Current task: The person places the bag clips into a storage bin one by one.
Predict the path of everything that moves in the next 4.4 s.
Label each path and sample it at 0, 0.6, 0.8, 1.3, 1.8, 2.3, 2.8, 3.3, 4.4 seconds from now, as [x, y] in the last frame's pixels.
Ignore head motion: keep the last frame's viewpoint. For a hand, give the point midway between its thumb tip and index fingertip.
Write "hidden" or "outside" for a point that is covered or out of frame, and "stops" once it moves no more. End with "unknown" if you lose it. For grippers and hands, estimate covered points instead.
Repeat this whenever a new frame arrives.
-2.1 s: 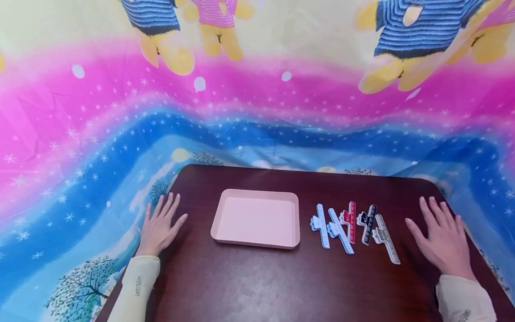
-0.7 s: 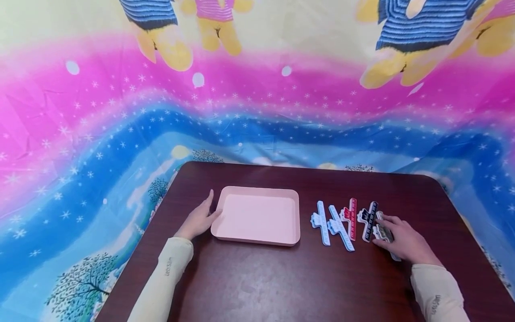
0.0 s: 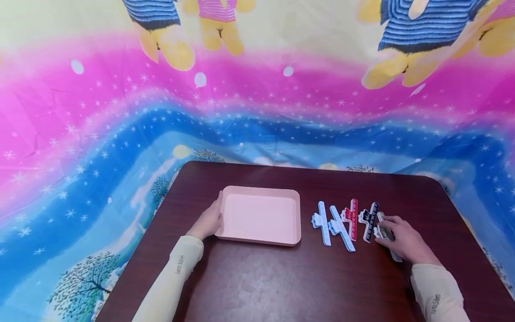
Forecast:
pale yellow bag clip: [387, 235] [388, 234] [390, 232] [388, 232] [381, 226] [380, 216] [381, 215] [385, 217] [382, 208]
right hand: [381, 234] [384, 234] [385, 230] [388, 222] [386, 218] [387, 214] [388, 212] [391, 204] [394, 202]

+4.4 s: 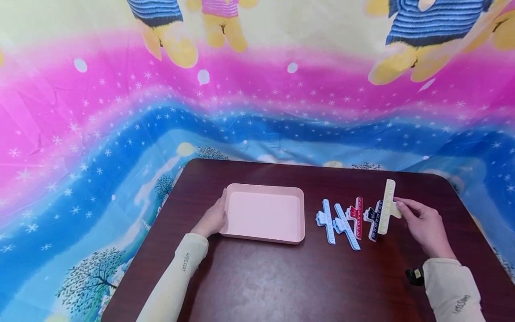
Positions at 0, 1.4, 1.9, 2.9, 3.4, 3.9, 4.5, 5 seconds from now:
pale yellow bag clip: [388, 207] [384, 207] [376, 206] [341, 196] [325, 194] [312, 194] [298, 192] [287, 192]
right hand: [401, 201] [398, 204] [388, 201] [352, 192] [335, 189] [321, 188] [307, 188] [296, 189]

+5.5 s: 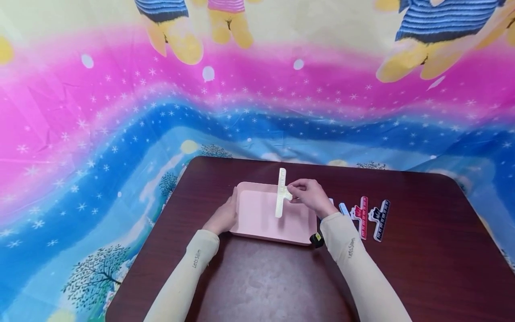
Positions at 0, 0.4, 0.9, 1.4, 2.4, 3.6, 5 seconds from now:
pale yellow bag clip: [282, 192] [275, 193] [268, 195] [262, 196] [256, 197] [249, 204] [246, 207]
right hand: [290, 189] [283, 190] [276, 191] [270, 193] [265, 194] [255, 200] [254, 204]

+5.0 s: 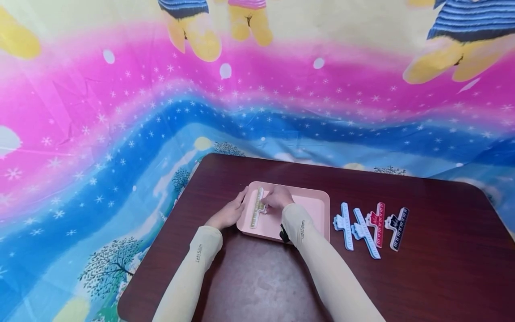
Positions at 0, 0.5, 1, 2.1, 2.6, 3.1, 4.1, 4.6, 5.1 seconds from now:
light blue bag clip: [345, 225] [345, 225] [345, 225] [345, 225] [345, 225] [346, 224] [344, 223] [339, 214] [340, 204]
right hand: [266, 205] [265, 205] [265, 204] [295, 192] [340, 203] [339, 223] [340, 214] [345, 209] [347, 204]

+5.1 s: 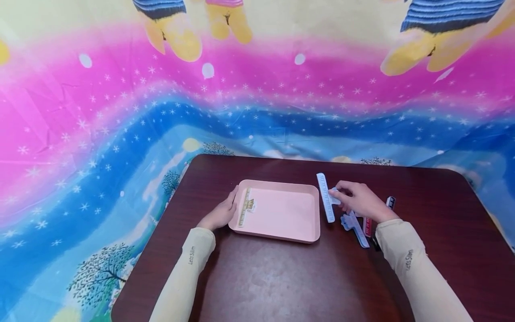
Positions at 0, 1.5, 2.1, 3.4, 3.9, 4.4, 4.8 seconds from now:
light blue bag clip: [327, 198] [328, 195] [327, 194] [315, 194] [307, 192] [300, 193] [296, 192]
right hand: [334, 197] [335, 189] [334, 190] [322, 190] [314, 189] [307, 189] [302, 189]

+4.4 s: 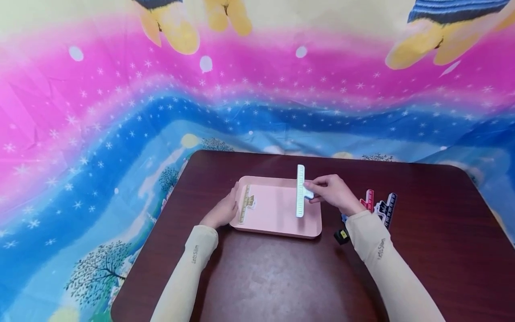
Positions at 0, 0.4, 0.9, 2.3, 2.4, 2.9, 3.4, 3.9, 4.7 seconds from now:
light blue bag clip: [301, 191] [297, 189] [288, 189] [266, 191] [266, 192] [265, 193] [262, 197] [263, 200] [262, 204]
right hand: [308, 187] [304, 186] [295, 185] [272, 188] [272, 187] [272, 188] [270, 193] [271, 196] [269, 200]

